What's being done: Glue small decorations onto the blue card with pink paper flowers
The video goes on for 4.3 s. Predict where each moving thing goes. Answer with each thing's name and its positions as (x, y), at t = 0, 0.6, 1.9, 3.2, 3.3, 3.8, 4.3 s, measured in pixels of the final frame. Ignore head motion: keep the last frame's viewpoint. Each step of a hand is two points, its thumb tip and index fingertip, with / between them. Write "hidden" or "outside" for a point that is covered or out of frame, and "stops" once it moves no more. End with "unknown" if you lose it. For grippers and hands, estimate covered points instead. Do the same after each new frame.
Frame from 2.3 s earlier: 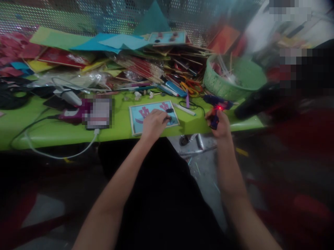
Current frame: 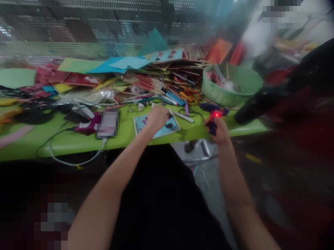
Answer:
blue hot glue gun: (215, 112) (196, 117) (192, 117) stops
right hand: (216, 116)/(207, 122) (194, 124)/(192, 128) (188, 124)/(192, 128) stops

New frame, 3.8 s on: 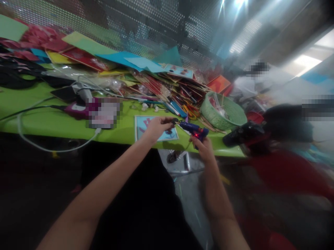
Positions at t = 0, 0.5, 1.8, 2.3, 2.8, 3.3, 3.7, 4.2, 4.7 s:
blue hot glue gun: (195, 131) (195, 131) (199, 129) (205, 133) (207, 134) stops
left hand: (175, 125)/(176, 120) (175, 125)/(177, 119) (171, 124)/(174, 119) (165, 121)/(170, 120) (168, 124)/(171, 124) (166, 126)/(170, 126) (165, 127)/(169, 128) (165, 127)/(171, 126) (166, 128)/(172, 128)
right hand: (191, 137)/(190, 140) (190, 138)/(191, 141) (194, 135)/(193, 140) (202, 137)/(198, 142) (205, 138)/(200, 142) stops

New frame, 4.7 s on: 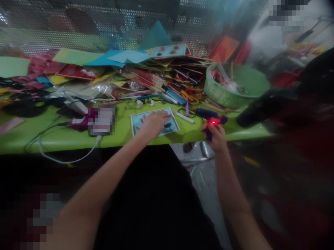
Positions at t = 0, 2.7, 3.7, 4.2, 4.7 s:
blue hot glue gun: (212, 118) (136, 81) (134, 81) (136, 80) (137, 81)
left hand: (164, 121)/(172, 119) (138, 85)/(146, 92) (135, 85)/(145, 89) (135, 83)/(145, 91) (138, 86)/(145, 95)

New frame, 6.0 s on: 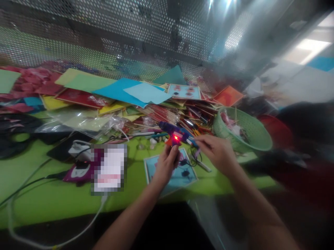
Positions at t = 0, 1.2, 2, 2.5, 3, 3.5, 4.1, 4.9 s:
blue hot glue gun: (176, 135) (202, 144) (209, 141) (207, 149) (200, 156) (199, 156) stops
small dark decoration: hidden (167, 178) (166, 176) (167, 176) (166, 160) (172, 160) stops
left hand: (179, 144)/(179, 147) (205, 163)/(202, 154) (164, 182)/(166, 174) (166, 179)/(167, 172) (164, 162)/(164, 155) (171, 162)/(170, 156) stops

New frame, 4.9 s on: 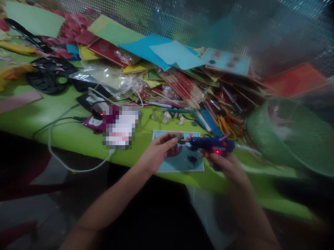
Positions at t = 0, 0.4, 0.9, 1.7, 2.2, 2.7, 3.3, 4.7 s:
blue hot glue gun: (213, 147) (214, 145) (215, 144) (213, 147) (213, 148) (214, 146) (226, 146) (225, 146)
small dark decoration: (181, 139) (182, 140) (181, 140) (179, 138) (179, 137) (178, 137) (163, 148) (170, 153)
left hand: (180, 139)/(181, 135) (180, 140)/(181, 136) (179, 141)/(180, 135) (179, 139)/(180, 134) (179, 138)/(180, 134) (177, 137)/(178, 134) (165, 154)/(166, 141) (170, 157)/(173, 155)
right hand: (209, 154)/(204, 154) (209, 153)/(203, 153) (209, 153)/(203, 153) (208, 155)/(202, 155) (208, 156)/(202, 154) (209, 155)/(203, 153) (223, 154)/(216, 154) (222, 154)/(215, 153)

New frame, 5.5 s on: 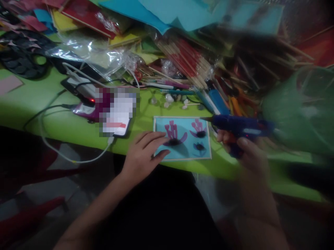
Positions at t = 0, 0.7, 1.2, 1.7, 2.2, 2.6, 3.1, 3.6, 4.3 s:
blue hot glue gun: (242, 129) (243, 125) (241, 122) (244, 118) (246, 116) (246, 118) (242, 119) (292, 129) (266, 150)
blue card with pink paper flowers: (182, 138) (180, 127) stops
left hand: (167, 150)/(170, 139) (165, 145)/(164, 131) (166, 144)/(166, 132) (163, 143)/(164, 135) (163, 143)/(164, 135) (161, 121)/(165, 119) (164, 101)/(165, 103) (166, 99)/(169, 98) (169, 104)/(172, 99)
right hand: (237, 137)/(226, 138) (239, 132)/(228, 133) (239, 129)/(229, 132) (244, 125)/(231, 126) (245, 125)/(231, 126) (245, 125)/(232, 128) (240, 124)/(229, 126) (288, 131)/(271, 136) (264, 148)/(253, 151)

